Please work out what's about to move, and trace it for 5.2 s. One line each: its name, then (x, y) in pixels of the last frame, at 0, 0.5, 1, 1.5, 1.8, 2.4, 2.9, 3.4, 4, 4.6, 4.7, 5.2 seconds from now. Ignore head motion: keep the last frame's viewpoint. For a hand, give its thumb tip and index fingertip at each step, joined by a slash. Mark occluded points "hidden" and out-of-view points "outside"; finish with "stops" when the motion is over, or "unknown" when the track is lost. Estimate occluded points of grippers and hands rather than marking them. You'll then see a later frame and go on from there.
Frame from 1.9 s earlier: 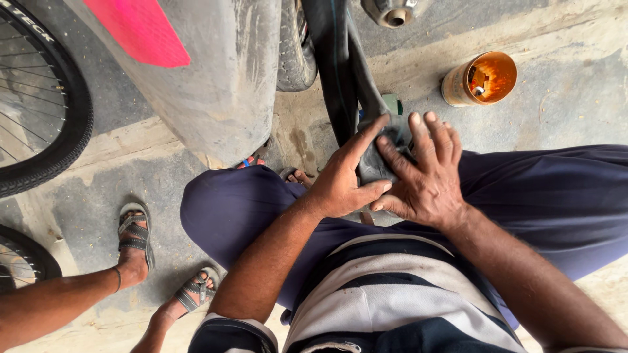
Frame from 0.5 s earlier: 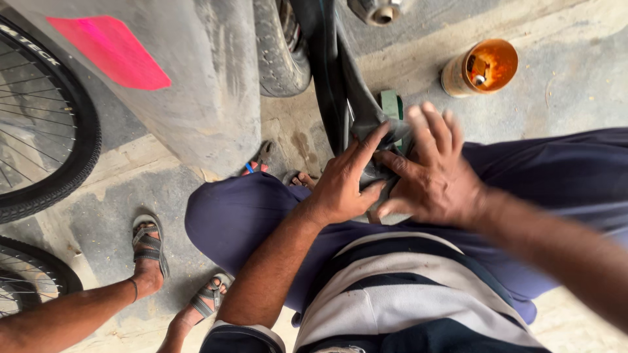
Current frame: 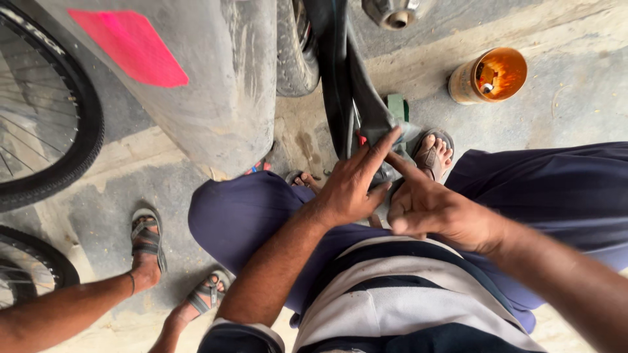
black rubber inner tube: (374, 116) (377, 116) (379, 117) (384, 110) (383, 110) (381, 112) (380, 117) (376, 109) (380, 108) (379, 104) (379, 106) (359, 91)
left hand: (391, 184)/(396, 128) (390, 190)/(399, 129) (389, 192)/(398, 129) (394, 193)/(394, 124) (391, 192)/(391, 123) (391, 192)/(392, 124) (390, 190)/(397, 127) (387, 187)/(389, 121) (388, 187)/(387, 120) (389, 185)/(384, 117) (389, 186)/(384, 118) (376, 166)/(341, 82)
right hand: (383, 214)/(379, 158) (421, 183)/(380, 158) (435, 173)/(387, 163) (398, 217)/(402, 147) (396, 217)/(389, 157) (389, 224)/(387, 155) (409, 208)/(392, 153) (407, 216)/(382, 174) (392, 222)/(376, 167) (390, 212)/(395, 154) (389, 213)/(394, 162) (433, 132)/(454, 110)

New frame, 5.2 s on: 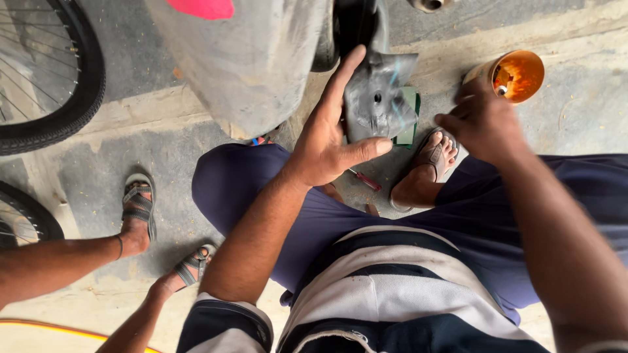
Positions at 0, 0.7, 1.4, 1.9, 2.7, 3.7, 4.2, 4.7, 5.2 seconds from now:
black rubber inner tube: (376, 67) (367, 61) (366, 39) (393, 38) (410, 59) (401, 63) (401, 66) (404, 64) (398, 67)
round blue-backed valve patch with brass stem: hidden hidden (435, 106) (455, 142) (446, 135) (430, 114) (440, 114) (429, 119) (447, 122)
left hand: (387, 148)/(357, 57) (321, 112)/(338, 89) (321, 99)/(343, 50) (408, 97)/(410, 80) (439, 131)/(430, 124) (423, 114)/(411, 122) (428, 137)/(432, 119) (426, 130)/(432, 116) (418, 125)/(402, 143)
right hand: (438, 120)/(461, 99) (383, 129)/(385, 105) (445, 111)/(441, 81) (453, 140)/(454, 113) (478, 111)/(462, 103) (463, 122)/(497, 105) (455, 122)/(498, 120) (455, 127)/(493, 108) (466, 123)/(496, 94)

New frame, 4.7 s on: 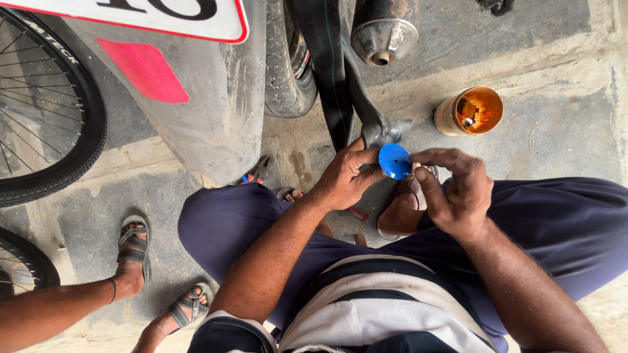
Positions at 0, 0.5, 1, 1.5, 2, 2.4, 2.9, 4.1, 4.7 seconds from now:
round blue-backed valve patch with brass stem: (394, 162) (410, 164) (395, 161) (394, 153) (394, 156) (395, 157) (406, 162) (405, 174) (398, 181)
left hand: (391, 172)/(397, 159) (386, 166)/(375, 181) (387, 165)/(383, 166) (386, 157)/(380, 163) (384, 159)/(380, 165) (384, 159)/(385, 164) (380, 157)/(379, 159) (405, 191)/(397, 174) (394, 183)/(391, 178)
right hand: (412, 171)/(439, 157) (426, 166)/(450, 140) (435, 157)/(448, 141) (419, 169)/(434, 145) (420, 164)/(435, 142) (420, 166)/(436, 145) (423, 170)/(447, 153) (413, 181)/(439, 168) (406, 185)/(429, 174)

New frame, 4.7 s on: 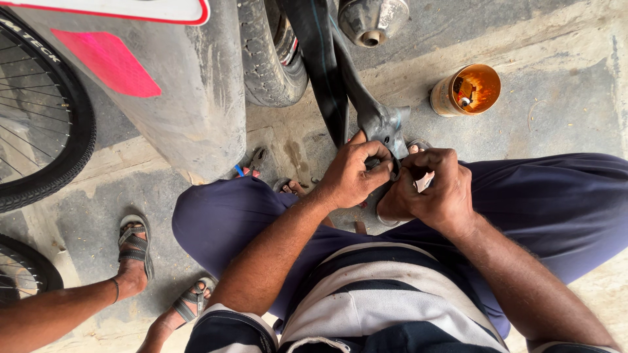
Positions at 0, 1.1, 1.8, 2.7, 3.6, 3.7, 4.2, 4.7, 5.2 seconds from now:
round blue-backed valve patch with brass stem: (394, 167) (417, 156) (399, 161) stops
left hand: (389, 169)/(386, 164) (374, 139)/(379, 172) (395, 173)/(395, 157) (391, 171)/(396, 155) (392, 173)/(398, 158) stops
right hand: (401, 171)/(424, 158) (438, 160)/(457, 153) (429, 169)/(432, 153) (408, 187)/(437, 174) (409, 183)/(437, 170) (407, 184)/(439, 170) (403, 180)/(433, 169) (407, 179)/(436, 170) (403, 181)/(430, 170)

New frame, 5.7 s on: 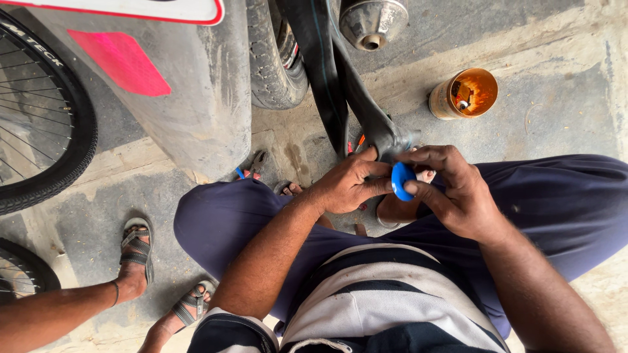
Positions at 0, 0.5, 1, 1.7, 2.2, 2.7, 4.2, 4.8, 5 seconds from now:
round blue-backed valve patch with brass stem: (403, 181) (403, 186) (405, 195) (405, 195) (413, 188) (404, 196) (409, 186) (410, 172) (410, 173)
right hand: (410, 189)/(417, 159) (419, 183)/(430, 162) (414, 180)/(427, 170) (414, 182)/(431, 173) (425, 175)/(442, 168) (413, 183)/(436, 171) (421, 173)/(436, 164) (416, 195)/(443, 173) (417, 192)/(441, 172)

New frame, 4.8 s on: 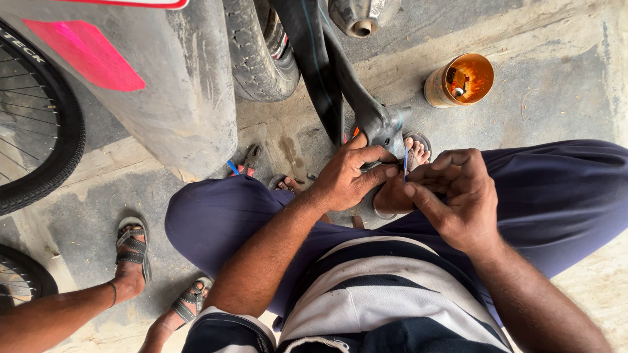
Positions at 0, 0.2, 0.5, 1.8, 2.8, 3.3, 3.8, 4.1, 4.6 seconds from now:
round blue-backed valve patch with brass stem: (405, 165) (405, 166) (405, 166) (405, 164) (405, 168) (404, 168) (400, 183) stops
left hand: (395, 171)/(398, 160) (395, 171)/(398, 161) (395, 171)/(396, 161) (395, 170)/(394, 164) (397, 171)/(391, 165) (396, 174)/(393, 167) (392, 180)/(393, 176) stops
right hand: (412, 188)/(439, 165) (413, 185)/(437, 164) (412, 186)/(438, 166) (410, 183)/(436, 174) (407, 182)/(434, 173) (398, 187)/(423, 175) (404, 181)/(425, 164) (407, 178)/(434, 167) (406, 175)/(430, 173)

